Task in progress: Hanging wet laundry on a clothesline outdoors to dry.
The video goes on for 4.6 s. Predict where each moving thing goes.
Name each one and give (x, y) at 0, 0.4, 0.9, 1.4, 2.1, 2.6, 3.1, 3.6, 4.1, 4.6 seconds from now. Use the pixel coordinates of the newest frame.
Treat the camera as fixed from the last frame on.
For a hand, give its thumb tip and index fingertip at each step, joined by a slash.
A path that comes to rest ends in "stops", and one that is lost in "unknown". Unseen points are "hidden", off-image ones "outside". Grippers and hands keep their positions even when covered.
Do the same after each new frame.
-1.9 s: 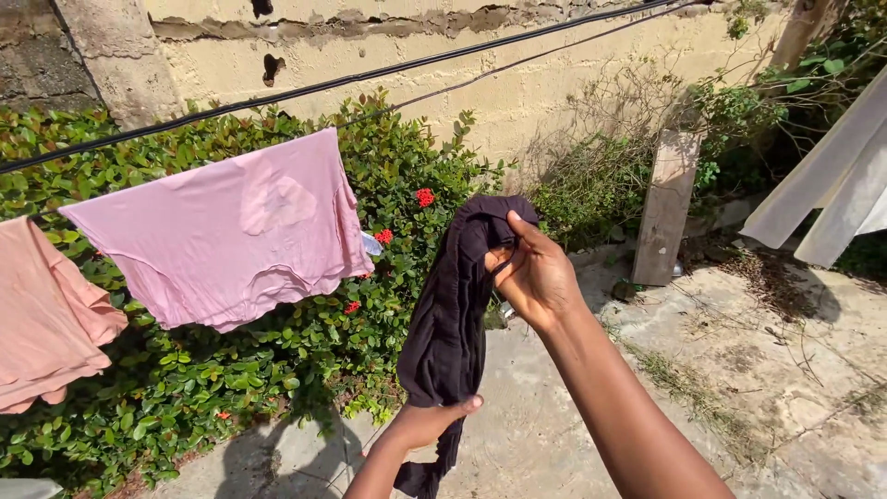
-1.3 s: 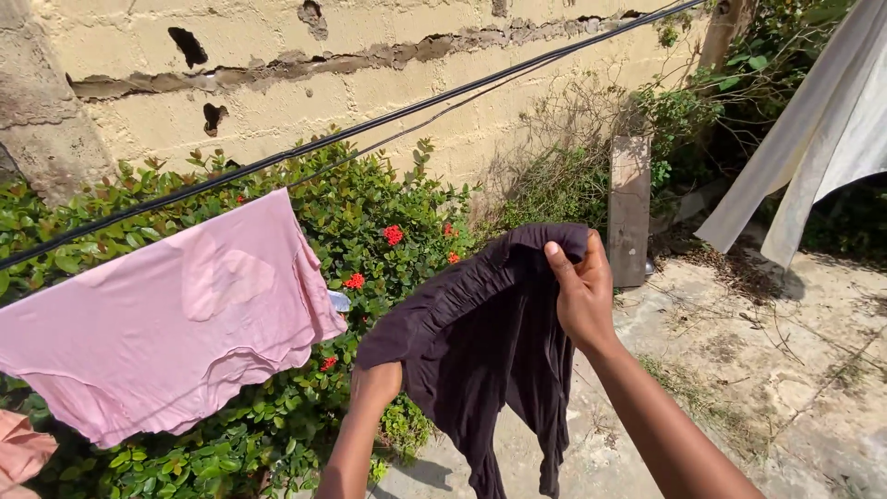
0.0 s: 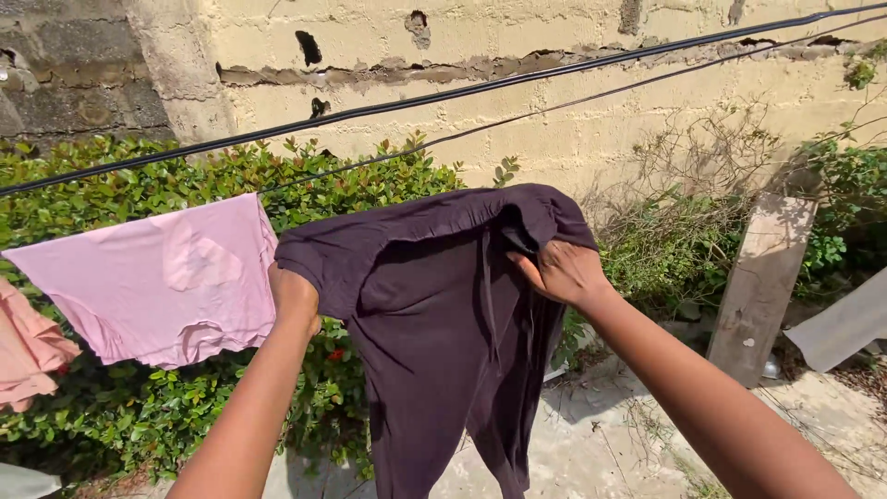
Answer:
dark purple trousers: (441, 333) (417, 256) (397, 193) (409, 269) (402, 285) (444, 264) (435, 279) (415, 286) (416, 276) (422, 287)
left hand: (297, 246)/(310, 246) (268, 147)/(268, 148) (299, 75)/(312, 73) (332, 210)/(326, 216) (316, 229)/(309, 239) (320, 232)/(313, 239) (309, 255)/(293, 259) (258, 244)/(254, 258) (413, 226)/(397, 222) (403, 214)/(402, 219)
right hand: (515, 266)/(548, 267) (507, 166)/(512, 133) (465, 105)/(483, 82) (488, 152)/(487, 153) (485, 227)/(487, 235) (537, 135)/(542, 139) (532, 179)/(542, 182) (543, 193)/(550, 194) (519, 173)/(535, 186) (523, 186)/(534, 187)

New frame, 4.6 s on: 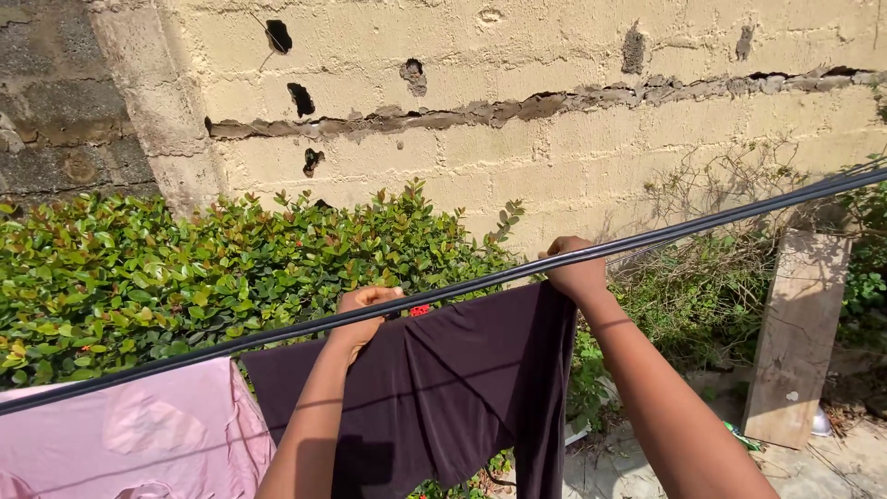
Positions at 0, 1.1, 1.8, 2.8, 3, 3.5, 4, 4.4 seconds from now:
dark purple trousers: (423, 388) (413, 377) (415, 366) (191, 466) stops
left hand: (398, 298)/(398, 302) (398, 302)/(401, 301) (404, 303)/(391, 267) outside outside outside outside outside
right hand: (540, 257)/(553, 256) (447, 301)/(449, 286) (472, 293)/(475, 261) outside outside outside outside outside

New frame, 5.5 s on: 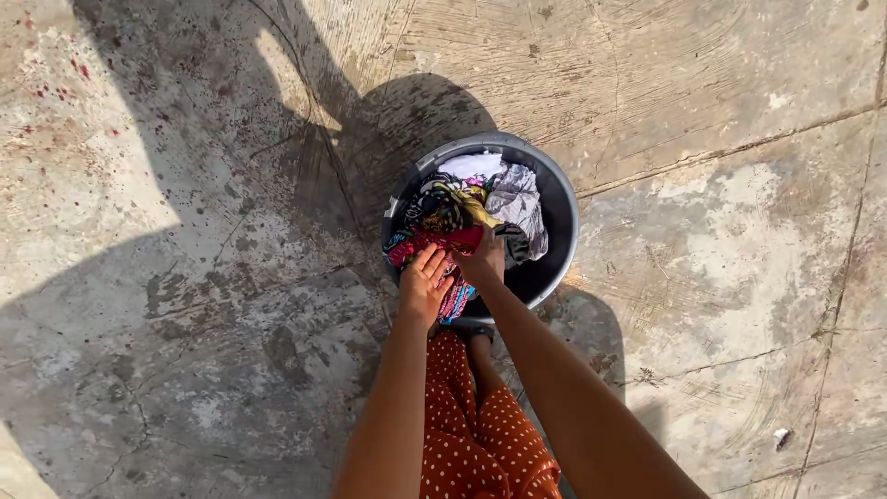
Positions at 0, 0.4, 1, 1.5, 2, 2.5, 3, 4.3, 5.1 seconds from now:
red multicolored patterned garment: (437, 243) (439, 234) (429, 447) hidden hidden hidden hidden hidden hidden
left hand: (419, 254)/(433, 243) (397, 250)/(420, 255) (393, 365)/(434, 363) unknown
right hand: (450, 250)/(477, 223) (457, 249)/(466, 233) outside outside unknown

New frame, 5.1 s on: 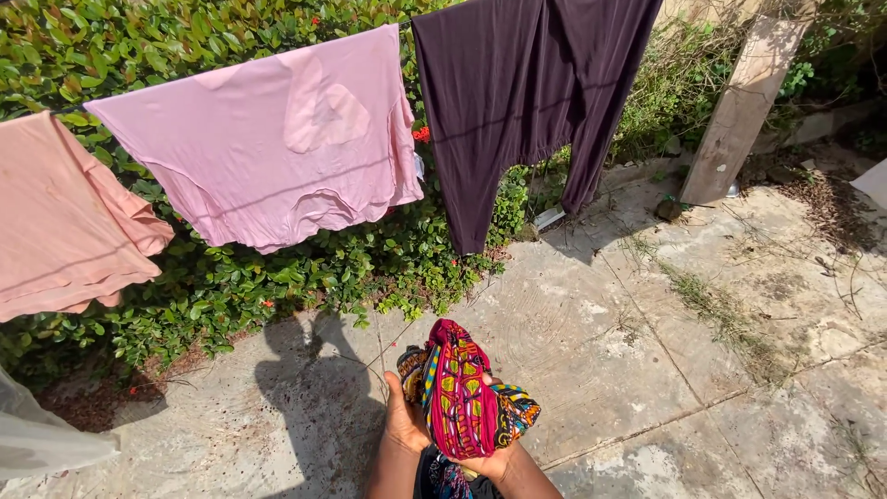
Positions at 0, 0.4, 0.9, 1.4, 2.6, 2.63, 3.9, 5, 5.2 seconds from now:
red multicolored patterned garment: (460, 395) (449, 416) (457, 496) (460, 434) (458, 497) (458, 496) (470, 400) (429, 391) (440, 390)
left hand: (382, 371)/(445, 352) (462, 356)/(453, 345) (480, 405)/(478, 394) (489, 337)/(479, 337) (479, 404)/(478, 391) (479, 401)/(478, 389) (485, 394)/(470, 378) (399, 357)/(399, 354) (372, 367)/(378, 366)
right hand: (486, 376)/(445, 390) (462, 454)/(433, 427) (439, 448)/(461, 440) (469, 428)/(455, 431) (449, 454)/(474, 430) (447, 452)/(481, 425) (453, 427)/(464, 425) (494, 326)/(477, 336) (538, 289)/(513, 290)

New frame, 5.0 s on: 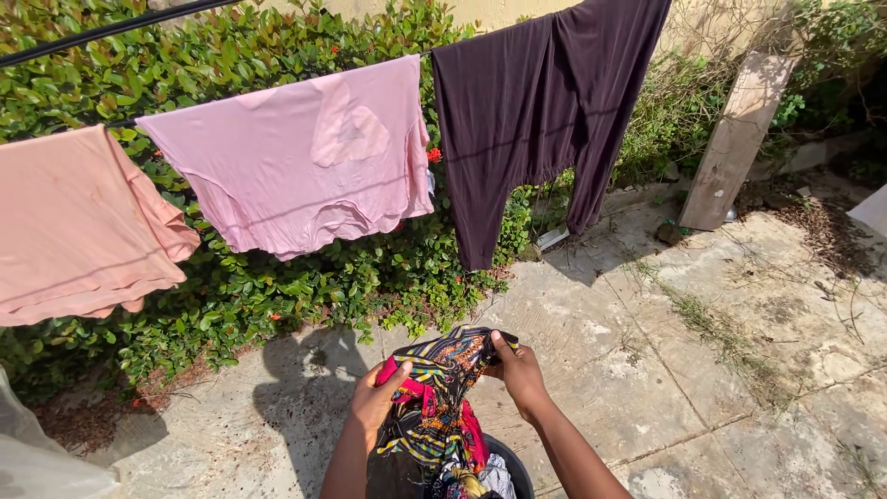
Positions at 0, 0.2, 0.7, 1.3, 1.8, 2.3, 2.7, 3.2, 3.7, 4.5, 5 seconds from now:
red multicolored patterned garment: (437, 399) (447, 398) (426, 365) (443, 375) (427, 363) (412, 399) (424, 409) (457, 353) (479, 359) (454, 400) (435, 394)
left hand: (406, 367)/(406, 365) (379, 378)/(385, 378) (419, 399)/(405, 372) (433, 316)/(441, 334) (412, 301)/(444, 290) (349, 326)/(391, 330) (363, 329)/(382, 337) (354, 340)/(332, 329) (472, 424)/(465, 401) (498, 334)/(499, 348) (387, 384)/(395, 383)
right hand: (497, 334)/(481, 344) (539, 295)/(514, 298) (495, 289)/(461, 287) (449, 425)/(450, 394) (461, 393)/(468, 385) (464, 400)/(463, 397) (471, 399)/(464, 414) (528, 286)/(513, 285) (542, 256)/(527, 248) (485, 328)/(468, 331) (466, 312)/(463, 314)

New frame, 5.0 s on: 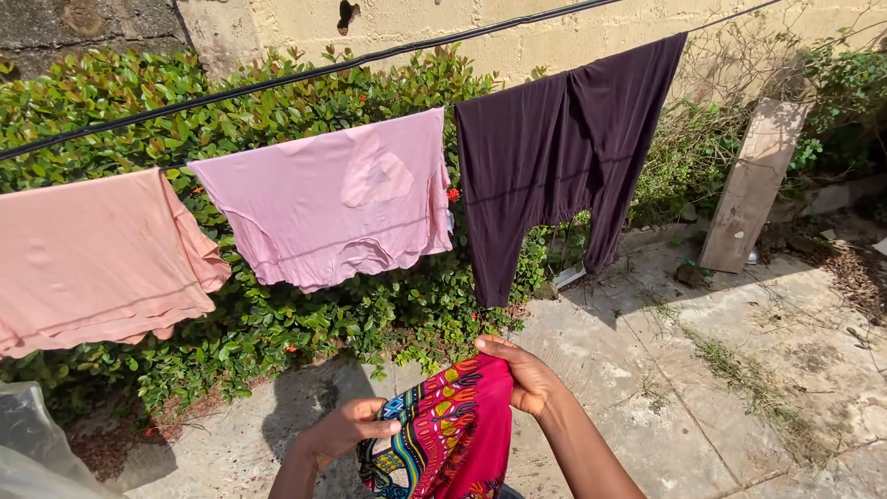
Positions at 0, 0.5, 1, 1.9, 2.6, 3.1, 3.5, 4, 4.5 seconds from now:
red multicolored patterned garment: (446, 430) (493, 419) (441, 404) (420, 448) (430, 402) (480, 448) (478, 422) (466, 413) (464, 446)
left hand: (398, 419)/(407, 417) (401, 445)/(391, 443) (366, 330)/(357, 329) (412, 407)/(397, 391) (361, 359)/(364, 341) (472, 389)/(449, 348) (445, 453)/(443, 461) (394, 397)/(393, 388) (410, 421)/(393, 434)
right hand: (477, 346)/(475, 348) (542, 318)/(540, 314) (546, 385)/(541, 379) (501, 447)/(491, 410) (479, 360)/(501, 362) (444, 362)/(443, 358) (457, 369)/(479, 308) (487, 368)/(527, 317) (491, 386)/(485, 373)

